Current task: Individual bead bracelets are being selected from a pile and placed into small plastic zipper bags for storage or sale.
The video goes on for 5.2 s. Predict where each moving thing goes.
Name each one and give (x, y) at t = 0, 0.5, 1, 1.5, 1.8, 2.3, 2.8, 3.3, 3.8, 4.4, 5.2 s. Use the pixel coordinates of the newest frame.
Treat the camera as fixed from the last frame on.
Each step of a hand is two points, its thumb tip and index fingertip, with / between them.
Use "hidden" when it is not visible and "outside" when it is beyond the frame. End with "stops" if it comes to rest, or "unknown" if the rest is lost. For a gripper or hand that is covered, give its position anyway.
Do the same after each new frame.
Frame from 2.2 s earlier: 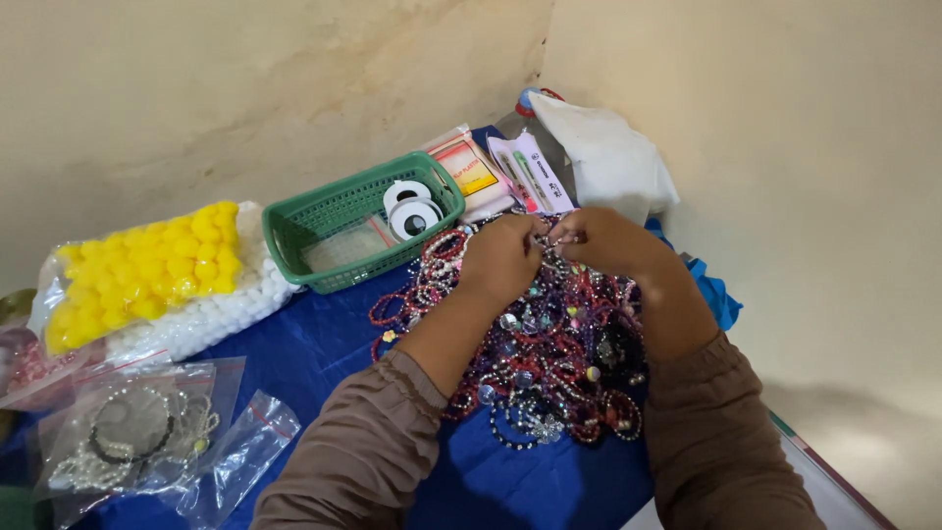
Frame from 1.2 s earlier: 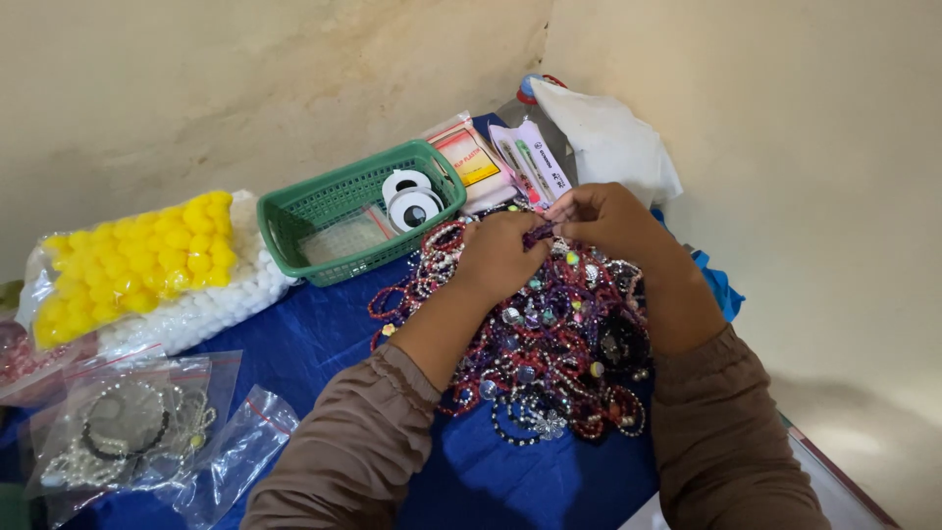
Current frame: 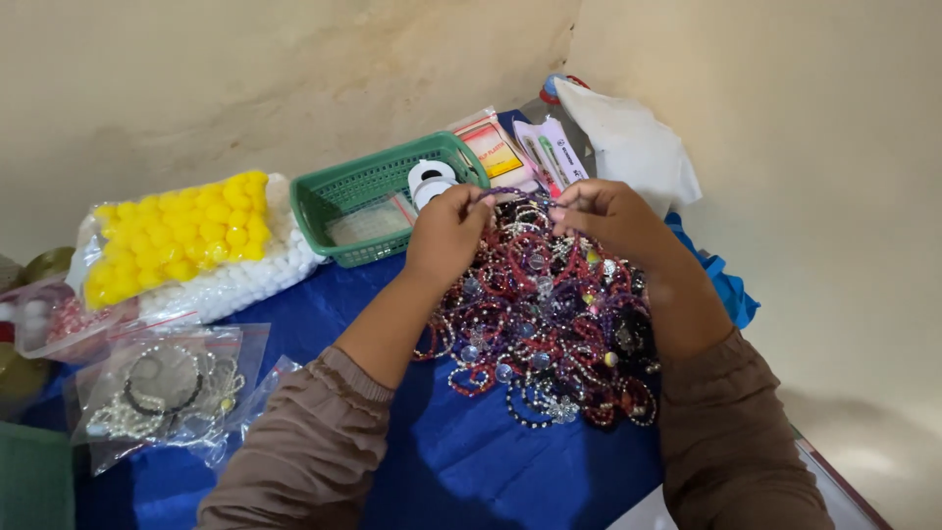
silver and dark bead bracelet: hidden hidden hidden (507, 224) (470, 229) (389, 278) (316, 363) (306, 384) (303, 385) stops
white pearl bead strand with red accent: hidden hidden hidden hidden hidden hidden hidden hidden (411, 318) (430, 300) (290, 373)
left hand: (489, 200)/(487, 210) (502, 242)/(495, 223) (513, 233)/(508, 218) (494, 225)/(496, 208) (467, 236)/(467, 209) (378, 281)/(378, 256) (295, 355)/(294, 340) (263, 388)/(260, 366) (349, 367)/(342, 342) (401, 315)/(405, 306) (262, 383)/(266, 374)
right hand: (556, 215)/(555, 216) (534, 231)/(538, 217) (532, 234)/(533, 222) (521, 222)/(515, 211) (481, 228)/(475, 217) (405, 285)/(398, 275) (324, 357)/(322, 349) (301, 387)/(296, 375) (403, 300)/(395, 292) (443, 307)/(435, 296) (306, 354)/(303, 347)

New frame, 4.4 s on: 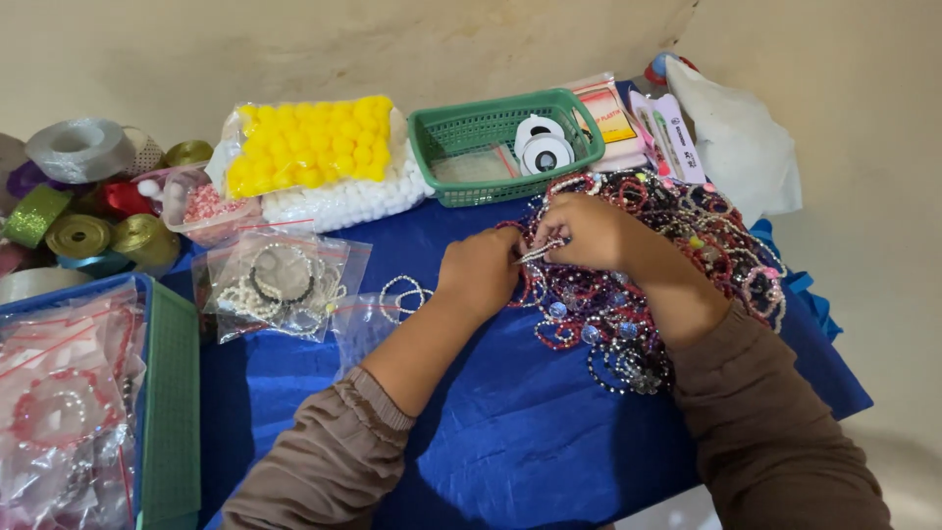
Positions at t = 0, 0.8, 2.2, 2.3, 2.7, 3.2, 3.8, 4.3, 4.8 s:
silver and dark bead bracelet: (403, 299) (403, 299) (376, 317) (376, 315) (386, 321) (375, 311) (422, 268) (401, 272) (401, 272)
white pearl bead strand with red accent: (539, 252) (413, 287) (382, 324) (382, 323) (381, 321) (371, 335) (384, 325) (388, 325) (372, 316)
left hand: (511, 260)/(515, 253) (389, 289)/(393, 283) (371, 357)/(361, 344) (370, 351)/(361, 341) (362, 332)/(355, 328) (346, 315)/(348, 307) (374, 347)/(363, 331) (367, 337)/(362, 336) (350, 300)/(357, 294)
right hand: (548, 262)/(541, 250) (428, 273)/(426, 267) (395, 321)/(390, 310) (397, 322)/(388, 311) (402, 317)/(389, 302) (384, 297)/(379, 294) (426, 256)/(426, 243) (394, 326)/(388, 314) (382, 285)/(378, 290)

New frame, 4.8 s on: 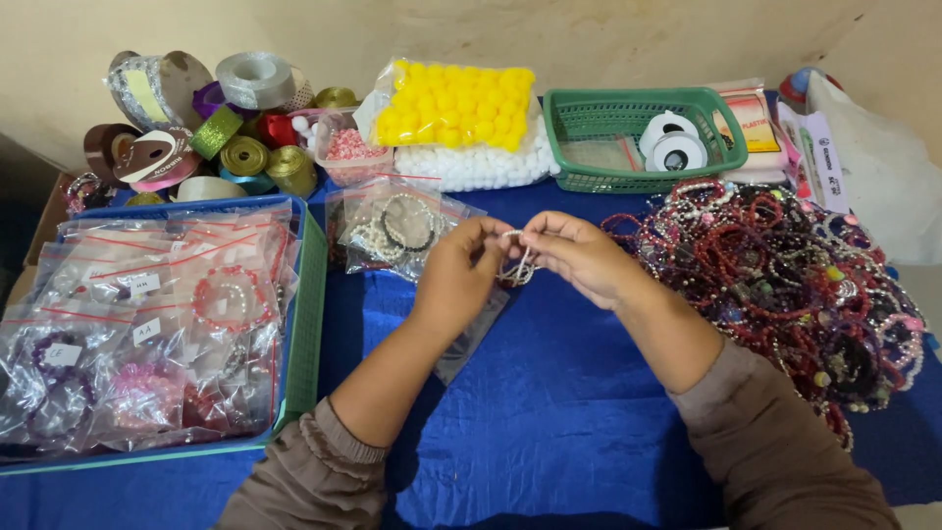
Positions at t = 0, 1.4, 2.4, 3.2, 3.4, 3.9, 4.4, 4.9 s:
small clear zipper bag: (471, 336) (471, 336) (471, 336) (471, 336) (471, 336) (483, 303) (495, 278) (499, 280)
white pearl bead strand with red accent: (518, 261) (537, 255) (548, 229) (527, 260) (522, 256) (526, 257) (540, 261) (527, 263)
left hand: (506, 241)/(511, 237) (501, 248)/(496, 215) (548, 230)/(543, 220) (517, 252)/(511, 236) (497, 268)/(459, 246) (501, 334)/(443, 281) (518, 301)/(479, 251) (519, 297)/(485, 251)
right hand: (530, 234)/(524, 240) (546, 226)/(525, 235) (568, 195)/(548, 210) (547, 215)/(507, 234) (541, 221)/(502, 237) (539, 219)/(502, 239) (538, 230)/(516, 246) (513, 250)/(493, 258)

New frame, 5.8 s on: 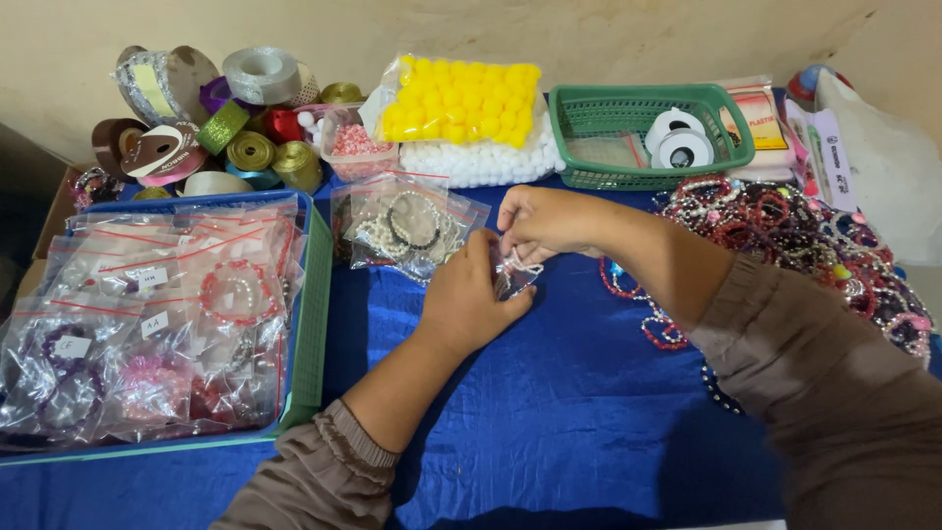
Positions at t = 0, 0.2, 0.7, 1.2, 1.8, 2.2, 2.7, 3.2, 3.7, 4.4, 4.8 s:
small clear zipper bag: (511, 278) (510, 275) (509, 276) (534, 281) (520, 246) (516, 277) (516, 271) (517, 266) (523, 260) (529, 294) (533, 287)
white pearl bead strand with red accent: (517, 269) (510, 276) (510, 275) (540, 292) (532, 259) (526, 293) (526, 293) (523, 291) (516, 287) (509, 298) (505, 304)
left hand: (532, 293)/(494, 239) (535, 290)/(494, 226) (534, 287)/(492, 221) (527, 310)/(527, 284) (507, 299)/(516, 253) (514, 283)/(510, 267) (520, 288)/(524, 271) (519, 289)/(517, 262) (511, 294)/(516, 265) (502, 298)/(503, 268) (562, 234)/(549, 214)
right hand: (508, 242)/(503, 229) (514, 226)/(502, 219) (525, 271)/(526, 270) (554, 241)/(546, 234) (549, 281)/(536, 234) (536, 290)/(527, 260) (536, 281)/(528, 267) (536, 280)/(529, 267) (546, 265)/(541, 240) (588, 227)/(588, 221) (578, 228)/(592, 213)

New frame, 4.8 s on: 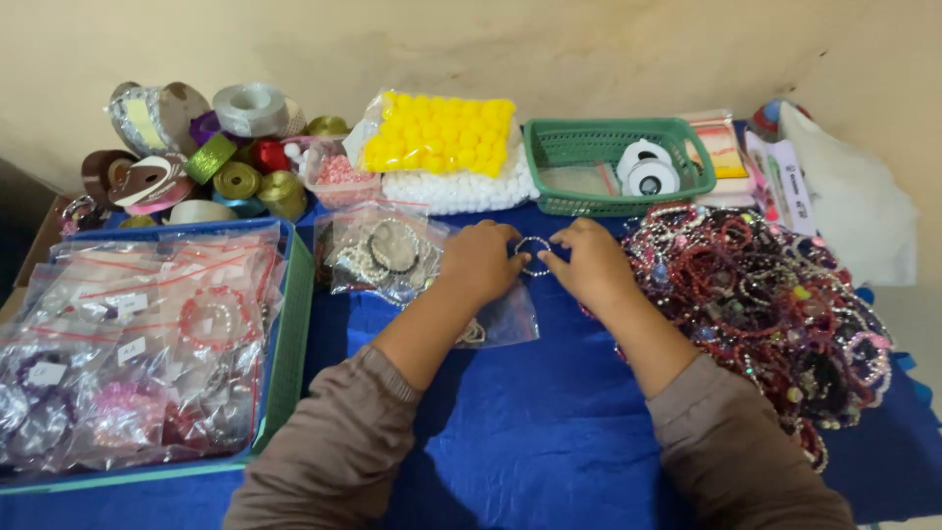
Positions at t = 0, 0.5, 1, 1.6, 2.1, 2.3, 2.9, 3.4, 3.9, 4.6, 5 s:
small clear zipper bag: (497, 317) (497, 317) (497, 317) (509, 308) (508, 300) (507, 300) (505, 298) (504, 300) (494, 321) (487, 312) (488, 331)
silver and dark bead bracelet: (534, 256) (544, 248) (527, 274) (540, 286) (527, 291) (512, 292) (499, 301) (489, 306) (494, 316) (488, 305) (482, 329)
white pearl bead strand with red accent: (471, 333) (471, 333) (471, 333) hidden hidden hidden hidden hidden (486, 353) (494, 339) (496, 360)
left hand: (527, 262)/(515, 243) (531, 228)/(527, 226) (504, 271)/(511, 237) (526, 344)/(497, 277) (525, 333)/(497, 270) (526, 332)/(498, 271) (524, 329)/(494, 272) (518, 331)/(494, 271) (501, 300)/(490, 278) (473, 294)/(477, 281) (478, 290)/(483, 292)
right hand: (543, 256)/(556, 242) (558, 237)/(558, 231) (552, 263)/(542, 250) (567, 272)/(558, 263) (552, 276)/(543, 267) (533, 277)/(532, 268) (518, 288)/(519, 265) (522, 270)/(512, 256) (511, 280)/(506, 239) (504, 275)/(500, 261) (502, 287)/(494, 286)

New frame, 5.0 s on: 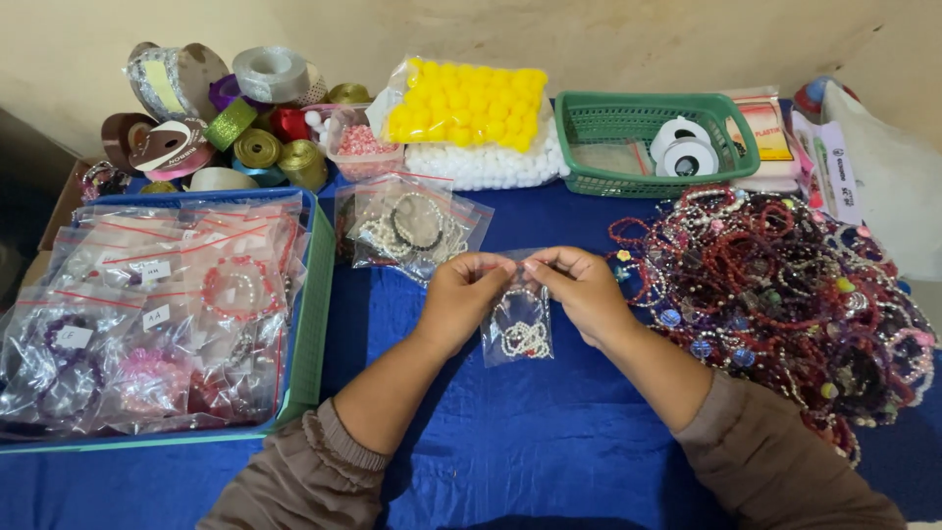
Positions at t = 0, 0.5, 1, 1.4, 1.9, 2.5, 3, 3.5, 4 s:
small clear zipper bag: (517, 311) (515, 313) (511, 316) (516, 317) (525, 305) (536, 310) (535, 315) (526, 315) (519, 314)
silver and dark bead bracelet: (517, 309) (513, 313) (511, 316) (514, 317) (523, 308) (536, 316) (534, 321) (523, 322) (513, 321)
white pearl bead strand with red accent: (524, 340) (521, 341) (517, 344) (522, 344) (535, 334) (544, 342) (542, 345) (532, 347) (525, 343)

